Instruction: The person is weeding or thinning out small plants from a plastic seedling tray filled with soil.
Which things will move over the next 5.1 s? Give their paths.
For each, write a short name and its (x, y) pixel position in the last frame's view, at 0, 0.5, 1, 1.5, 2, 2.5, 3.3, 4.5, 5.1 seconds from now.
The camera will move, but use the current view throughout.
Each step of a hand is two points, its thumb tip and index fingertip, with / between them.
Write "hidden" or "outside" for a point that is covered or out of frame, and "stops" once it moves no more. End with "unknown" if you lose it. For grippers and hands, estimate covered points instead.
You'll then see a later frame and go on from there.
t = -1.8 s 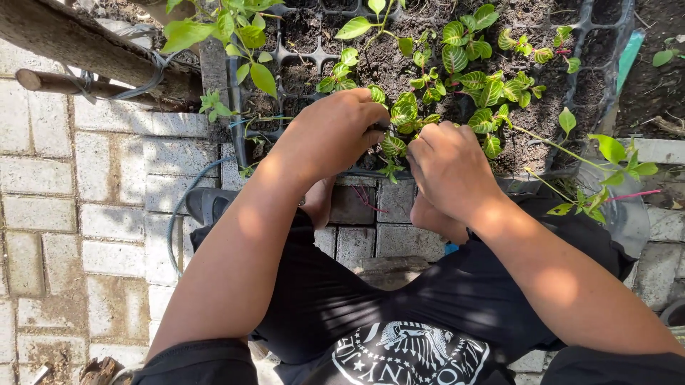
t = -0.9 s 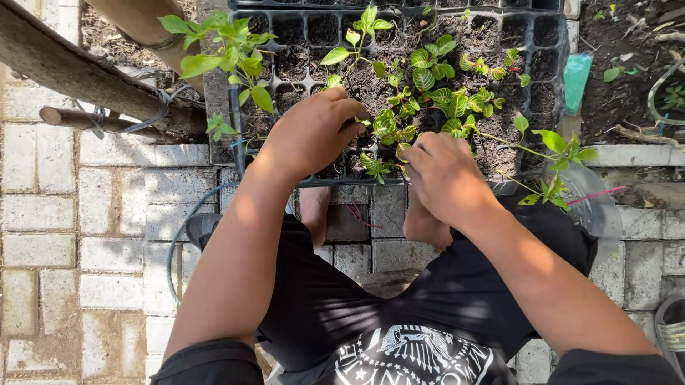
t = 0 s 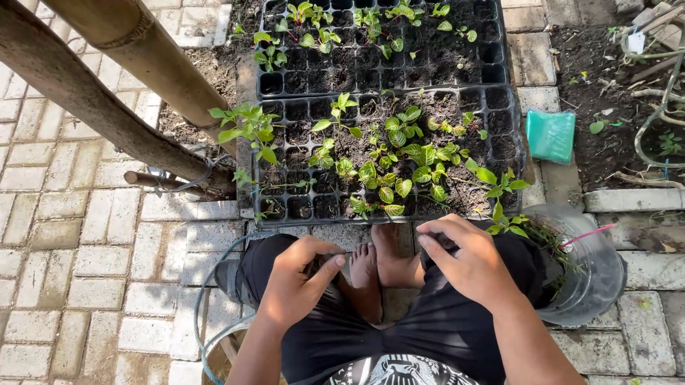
left hand: (342, 264)/(339, 254) (373, 276)/(372, 267) (355, 289)/(354, 282) (359, 297)/(361, 291) (360, 287)/(361, 284) (370, 268)/(370, 263) (403, 231)/(400, 227) (316, 213)/(320, 207) (310, 219)/(312, 212)
right hand: (426, 244)/(424, 234) (439, 260)/(436, 249) (419, 264)/(415, 255) (433, 272)/(429, 264) (441, 268)/(440, 260) (436, 249)/(433, 245) (432, 237)/(429, 231) (375, 210)/(376, 205) (393, 190)/(391, 184)

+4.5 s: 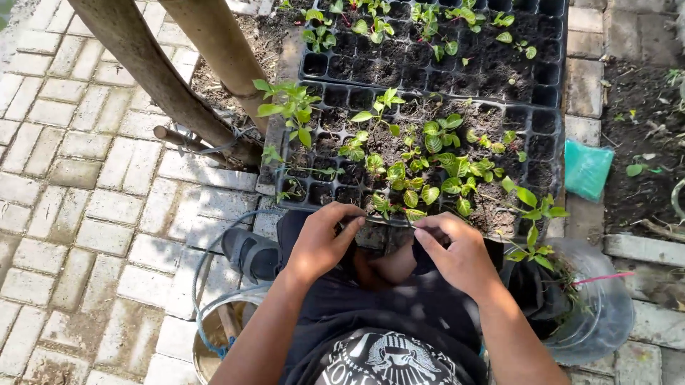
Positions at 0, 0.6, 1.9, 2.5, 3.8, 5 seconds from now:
small seedling with veined green leaves: (375, 164) (375, 164) (375, 164) (375, 153) (371, 132) (366, 141)
left hand: (359, 218)/(361, 212) (346, 221)/(349, 213) (367, 204)/(368, 193) (359, 205)/(360, 196) (353, 208)/(355, 198) (351, 201)/(354, 192)
right hand: (419, 227)/(419, 221) (436, 207)/(435, 200) (395, 194)/(402, 199) (378, 169)/(382, 165) (384, 145)/(387, 145) (380, 150)/(386, 148)

